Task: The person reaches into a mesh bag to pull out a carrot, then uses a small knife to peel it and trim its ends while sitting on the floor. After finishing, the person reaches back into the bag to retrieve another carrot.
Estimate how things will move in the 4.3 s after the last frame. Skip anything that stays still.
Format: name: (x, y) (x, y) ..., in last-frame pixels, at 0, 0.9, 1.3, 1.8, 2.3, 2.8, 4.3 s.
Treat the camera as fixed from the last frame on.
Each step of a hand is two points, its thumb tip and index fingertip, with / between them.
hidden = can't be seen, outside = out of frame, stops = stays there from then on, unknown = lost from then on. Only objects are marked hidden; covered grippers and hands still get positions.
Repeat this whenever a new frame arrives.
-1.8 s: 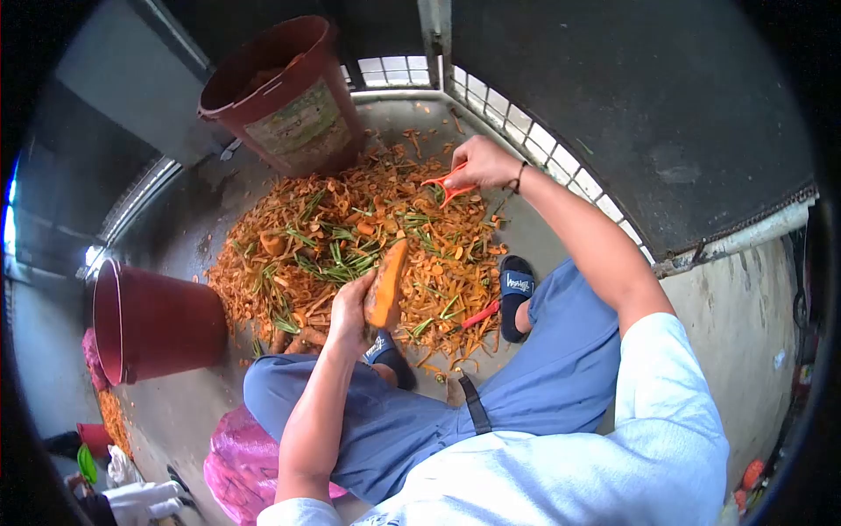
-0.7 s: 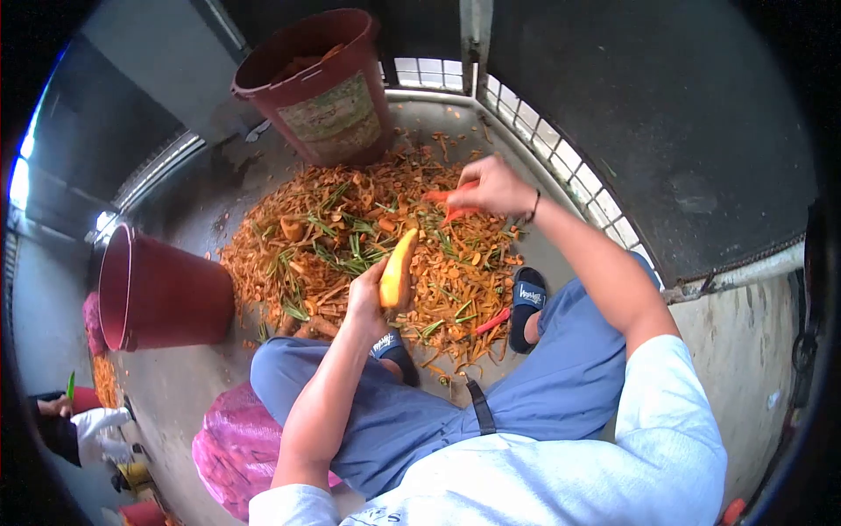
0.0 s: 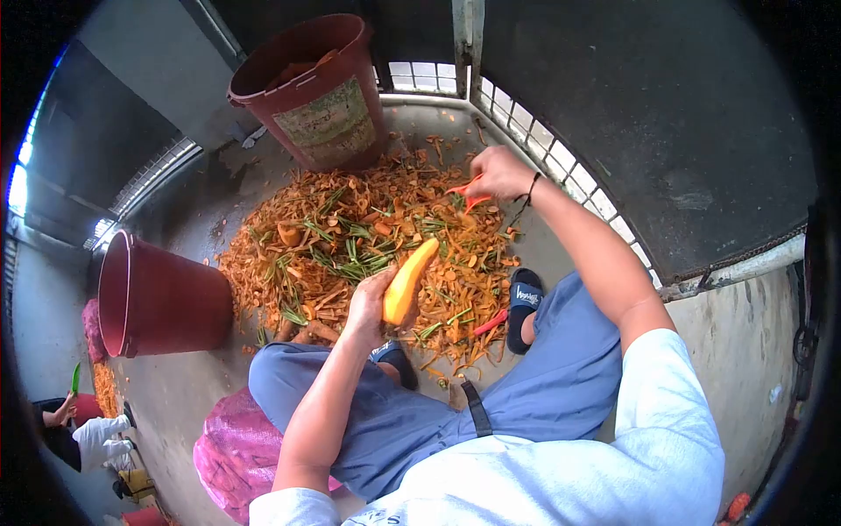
orange-red vegetable peeler: (468, 193) (427, 246) (451, 212) (440, 226) (417, 286) (487, 175) (423, 262)
right hand: (467, 196)/(479, 185) (435, 245)/(436, 236) (450, 214)/(465, 204) (446, 227)/(453, 214) (425, 286)/(420, 272) (477, 173)/(497, 170) (432, 259)/(433, 245)

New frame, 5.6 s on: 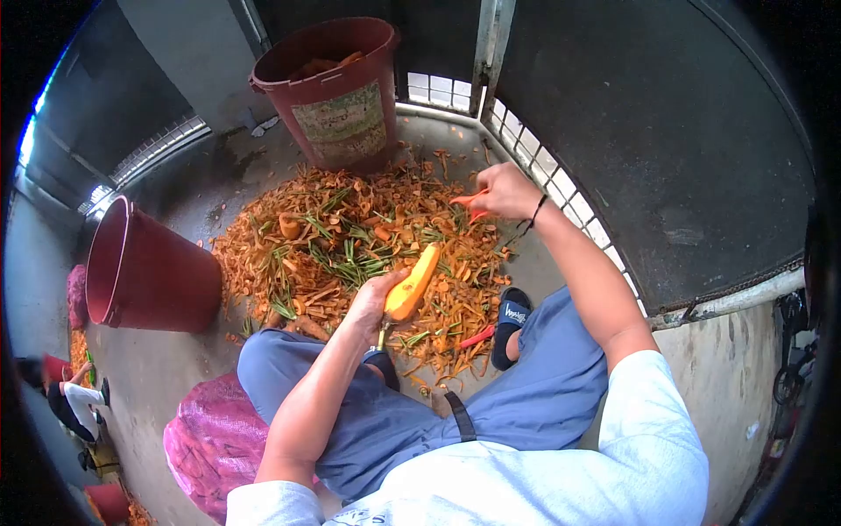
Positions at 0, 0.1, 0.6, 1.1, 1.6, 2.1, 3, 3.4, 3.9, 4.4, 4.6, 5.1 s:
orange-red vegetable peeler: (470, 205) (472, 196) (416, 284) (461, 206) (419, 290) (483, 192) (481, 196) (415, 292) (416, 288) (425, 278) (426, 277) (430, 272)
left hand: (399, 268)/(414, 279) (394, 267)/(411, 277) (396, 255)/(414, 262) (395, 267)/(417, 272) (403, 261)/(421, 265) (412, 277)/(426, 289) (399, 266)/(417, 283) (396, 265)/(416, 269) (399, 258)/(416, 259) (396, 261)/(413, 271) stops
right hand: (472, 208)/(487, 200) (474, 198)/(487, 192) (424, 281)/(425, 270) (467, 209)/(479, 201) (428, 283)/(425, 272) (480, 192)/(498, 185) (481, 194)/(495, 189) (422, 291)/(422, 279) (429, 286)/(423, 275) (434, 280)/(434, 268) (431, 278)/(439, 264) (436, 272)/(439, 262)

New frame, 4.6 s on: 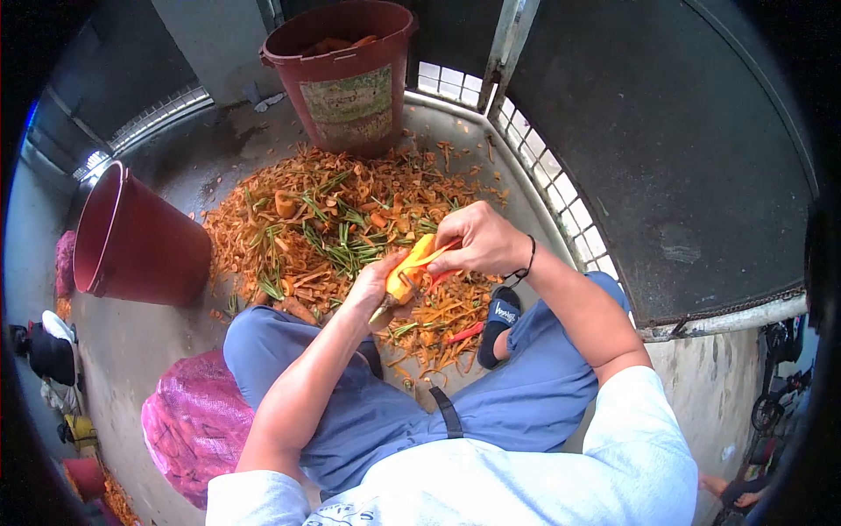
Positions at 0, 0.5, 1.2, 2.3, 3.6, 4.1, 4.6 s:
carrot: (410, 268) (416, 267) (410, 271) (418, 259) (429, 282) (382, 231) (374, 225)
orange-red vegetable peeler: (428, 267) (433, 263) (453, 242) (472, 228) (483, 221) (452, 230) (446, 230)
left hand: (400, 249)/(417, 262) (402, 252)/(418, 264) (397, 250)/(424, 262) (409, 243)/(427, 254) (421, 260)/(431, 271) (367, 213)/(388, 219) (355, 211)/(375, 212)
right hand: (434, 269)/(443, 255) (440, 263)/(444, 253) (458, 247)/(470, 237) (476, 231)/(491, 226) (488, 222)/(498, 215) (454, 240)/(464, 240) (463, 335)/(465, 334)

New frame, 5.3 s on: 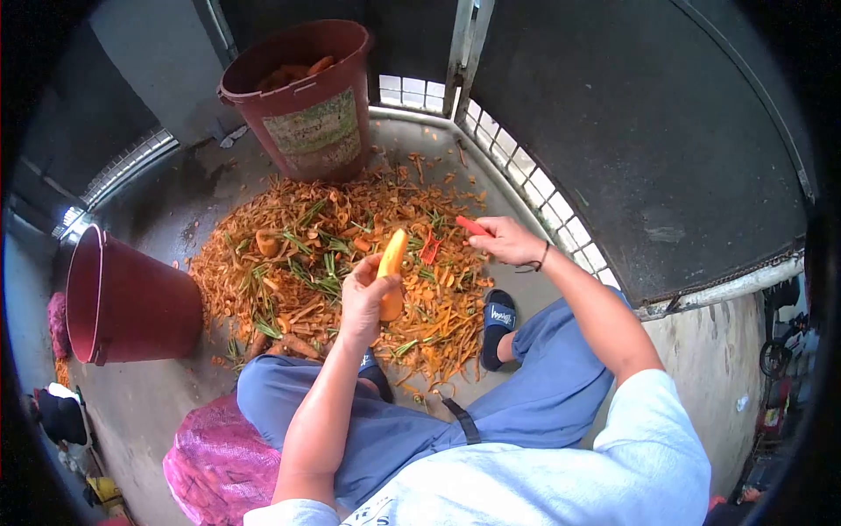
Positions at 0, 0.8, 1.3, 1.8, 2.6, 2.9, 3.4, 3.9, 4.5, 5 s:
carrot: (390, 274) (410, 282) (415, 284) (405, 279) (398, 267) (398, 266) (402, 272) stops
small knife with red handle: (468, 225) (465, 212) (475, 216) (462, 234) (442, 270) (441, 270) (444, 259) (439, 247) (441, 272) (429, 284)
left hand: (395, 273)/(387, 251) (396, 266)/(417, 271) (409, 273)/(421, 270) (383, 267)/(403, 264) (382, 252)/(403, 255) (381, 253)/(398, 251) (382, 257)/(405, 260) (388, 256)/(409, 262) (390, 263)/(411, 264) (393, 257)/(407, 260)
right hand: (472, 245)/(478, 248) (448, 257)/(449, 248) (466, 232)/(486, 243) (451, 272)/(464, 264) (439, 297)/(439, 287) (438, 300)/(442, 291) (437, 280)/(453, 278) (446, 268)/(438, 278) (442, 277)/(442, 296) (434, 289)/(429, 302)

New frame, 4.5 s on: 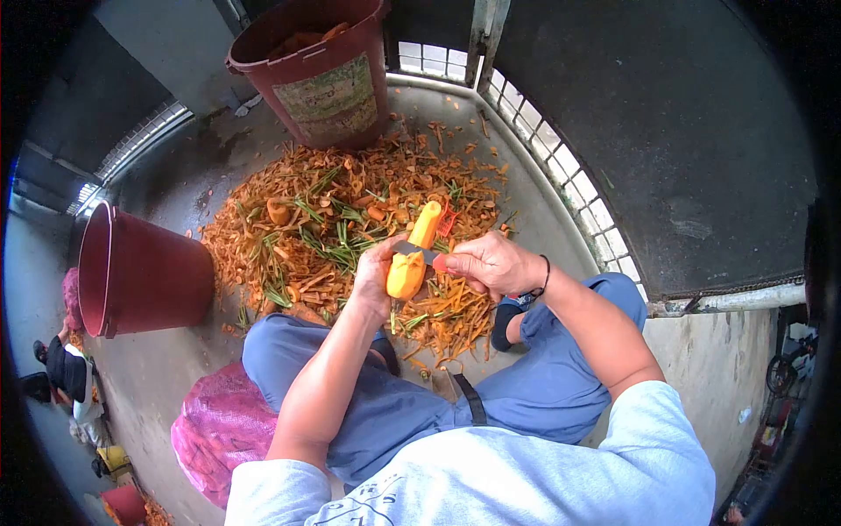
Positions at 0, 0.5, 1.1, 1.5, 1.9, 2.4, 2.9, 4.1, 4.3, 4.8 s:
carrot: (413, 252) (413, 250) (398, 237) (408, 245) (404, 241) (405, 243) (421, 249) stops
small knife with red handle: (435, 259) (428, 266) (420, 270) (433, 250) (422, 273) (434, 250) (460, 227) (432, 253) (434, 251) (436, 246)
left hand: (395, 237)/(418, 239) (398, 231)/(414, 235) (378, 224)/(397, 219) (390, 232)/(408, 231) (384, 230)/(402, 229) (387, 231)/(404, 229) (399, 234)/(418, 234) (394, 243)/(418, 245) (397, 241)/(419, 245) (405, 233)/(426, 241)
right hand: (448, 257)/(448, 276) (439, 268)/(434, 282) (439, 282)/(432, 261) (445, 266)/(442, 247) (438, 285)/(435, 267) (448, 265)/(440, 242) (437, 251)/(450, 231) (438, 268)/(446, 282) (437, 268)/(444, 282) (439, 261)/(443, 274)

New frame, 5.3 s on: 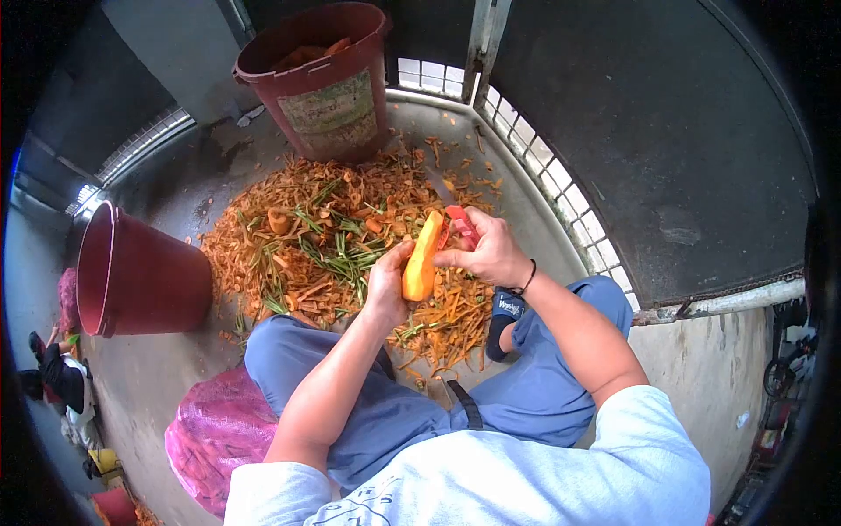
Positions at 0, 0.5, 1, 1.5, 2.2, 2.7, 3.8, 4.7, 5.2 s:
carrot: (422, 258) (436, 252) (427, 250) (429, 249) (429, 247) (428, 247) (426, 244) (447, 265) (441, 254)
small knife with red handle: (457, 217) (466, 207) (466, 219) (450, 245) (447, 252) (448, 254) (469, 210) (469, 205) (465, 204)
left hand: (405, 243)/(425, 244) (451, 293)/(442, 241) (447, 286)/(436, 248) (447, 292)/(438, 254) (442, 286)/(439, 243) (443, 287)/(437, 241) (442, 287)/(436, 247) (456, 305)/(431, 237) (452, 284)/(420, 238)
right hand: (438, 250)/(449, 221) (439, 263)/(467, 214) (461, 232)/(467, 226) (456, 255)/(480, 252) (453, 263)/(476, 261) (453, 265)/(481, 264) (468, 217)/(496, 227) (448, 238)/(466, 220) (448, 228)/(460, 227)

